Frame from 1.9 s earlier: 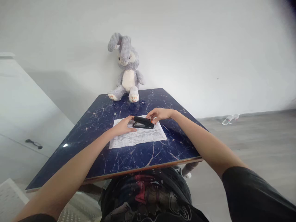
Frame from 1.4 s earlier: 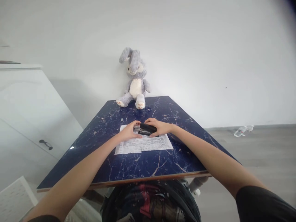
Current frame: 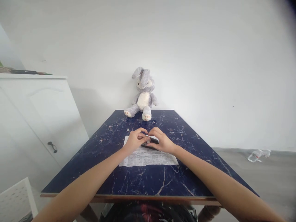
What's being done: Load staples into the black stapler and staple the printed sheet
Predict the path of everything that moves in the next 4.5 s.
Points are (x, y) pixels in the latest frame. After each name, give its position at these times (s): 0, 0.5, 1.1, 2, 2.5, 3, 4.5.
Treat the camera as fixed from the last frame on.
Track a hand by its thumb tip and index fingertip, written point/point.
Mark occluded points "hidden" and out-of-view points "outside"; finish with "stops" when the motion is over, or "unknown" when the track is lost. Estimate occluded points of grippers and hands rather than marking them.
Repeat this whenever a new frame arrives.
strip of metal staples: (143, 134) (138, 128) (129, 131) (128, 128) (136, 129) (138, 138) (138, 133)
left hand: (151, 138)/(148, 134) (142, 129)/(142, 130) (129, 133)/(132, 133) (132, 128)/(130, 130) (139, 129)/(139, 131) (144, 139)/(145, 138) (141, 134)/(144, 132)
right hand: (147, 145)/(147, 137) (157, 130)/(153, 129) (173, 127)/(172, 126) (172, 129)/(170, 128) (156, 135)/(152, 130) (151, 147)/(149, 141) (151, 147)/(149, 142)

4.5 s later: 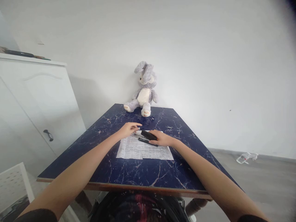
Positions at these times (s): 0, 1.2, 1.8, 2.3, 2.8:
black stapler: (148, 138) (148, 137) (149, 137) (148, 136) (170, 138)
printed paper sheet: (145, 146) (145, 146) (145, 146) (145, 146) (166, 145)
strip of metal staples: (136, 127) (135, 133) (133, 133) hidden hidden
left hand: (140, 129)/(142, 127) (139, 137)/(141, 136) (138, 139)/(140, 136) (142, 138)/(140, 135) (137, 125)/(136, 128)
right hand: (149, 142)/(147, 137) (149, 142)/(148, 137) (149, 141)/(150, 139) (148, 141)/(148, 138) (175, 144)/(170, 140)

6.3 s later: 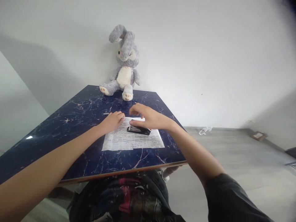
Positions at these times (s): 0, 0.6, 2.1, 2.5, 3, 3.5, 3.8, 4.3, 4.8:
black stapler: (139, 129) (160, 115) (157, 123) (157, 123) (157, 123) (156, 124) (156, 123) (163, 117) (135, 123)
printed paper sheet: (133, 134) (129, 130) (126, 132) stops
left hand: (124, 119)/(124, 120) (119, 115)/(120, 116) (129, 130)/(134, 125) (128, 128)/(133, 123) (128, 128)/(133, 124) (129, 128)/(133, 124) (128, 128)/(133, 124) (128, 130)/(131, 125) (123, 114)/(125, 116)
right hand: (129, 126)/(130, 120) (158, 116)/(158, 115) (150, 118)/(153, 122) (149, 120)/(152, 122) (148, 118)/(151, 121) (146, 118)/(149, 122) (146, 117)/(149, 123) (162, 119)/(162, 117) (133, 124)/(134, 121)

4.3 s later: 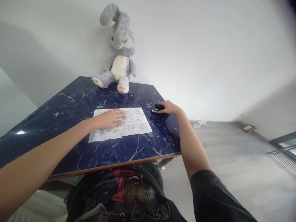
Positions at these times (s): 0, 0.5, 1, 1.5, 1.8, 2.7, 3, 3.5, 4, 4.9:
black stapler: (160, 110) (131, 116) (131, 117) (127, 108) (125, 111) (129, 117) stops
left hand: (123, 123)/(127, 118) (118, 107)/(120, 109) (116, 104)/(118, 109) (115, 101)/(117, 106) (119, 107)/(119, 108) (124, 115)/(123, 110) (99, 98)/(101, 98) (98, 108)/(100, 108) (111, 105)/(111, 105) (118, 116)/(119, 116)
right hand: (159, 112)/(159, 109) (128, 117)/(129, 114) (135, 120)/(128, 114) (134, 113)/(122, 107) (130, 114)/(120, 111) (126, 117)/(120, 116) (144, 104)/(143, 103) (148, 106)/(149, 102) (127, 117)/(125, 108) (127, 121)/(123, 114)

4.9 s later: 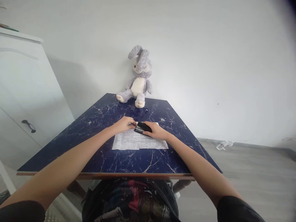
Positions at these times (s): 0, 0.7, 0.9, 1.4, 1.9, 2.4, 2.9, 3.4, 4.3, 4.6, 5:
black stapler: (144, 128) (144, 129) (149, 128) (142, 132) (162, 134) (154, 135) (154, 135) (154, 135) (169, 124) (167, 127) (166, 129)
printed paper sheet: (140, 136) (140, 136) (145, 137) (143, 137) (161, 137) (150, 139) (117, 141) (142, 142) (138, 132) (135, 135) (134, 134)
strip of metal staples: (131, 124) (131, 124) (128, 123) (133, 127) hidden hidden hidden hidden (128, 120) stops
left hand: (136, 127)/(137, 127) (135, 128)/(137, 128) (133, 128)/(135, 126) (138, 135)/(140, 128) (135, 122)/(135, 121) (129, 111)/(130, 113) (111, 101)/(113, 103) (137, 128)/(139, 126) (132, 121)/(131, 120) stops
right hand: (143, 133)/(141, 126) (144, 133)/(141, 127) (148, 131)/(147, 127) (142, 136)/(139, 130) (164, 134)/(159, 132) (145, 125)/(146, 119) (116, 125)/(116, 117) (144, 126)/(143, 121) (169, 127)/(166, 125) (162, 126)/(160, 126) (157, 119)/(160, 128)

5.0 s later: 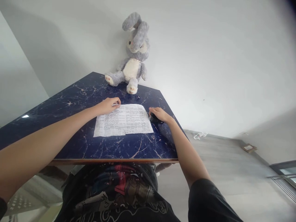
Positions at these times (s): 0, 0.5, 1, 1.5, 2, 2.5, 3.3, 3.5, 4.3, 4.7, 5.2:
black stapler: (156, 118) (155, 119) (159, 113) (136, 120) (137, 121) (139, 113) (139, 114) (137, 117) stops
printed paper sheet: (123, 120) (131, 128) stops
strip of metal staples: (116, 104) (116, 103) (119, 109) hidden hidden hidden hidden (125, 104) hidden hidden hidden
left hand: (120, 106)/(120, 106) (120, 107)/(120, 106) (122, 112)/(124, 110) (127, 110)/(130, 112) (124, 99)/(129, 108) (119, 94)/(127, 106) (121, 95)/(122, 95) (128, 101)/(129, 104) (132, 106)/(135, 109) (106, 103)/(108, 103) (119, 101)/(120, 102)
right hand: (149, 107)/(150, 117) (145, 113)/(149, 118) (158, 115)/(160, 114) (136, 123)/(137, 119) (146, 122)/(139, 116) (145, 115)/(136, 110) (139, 117)/(140, 116) (136, 117)/(137, 113) (143, 112)/(142, 104) (155, 107)/(156, 106) (155, 108)/(156, 105)

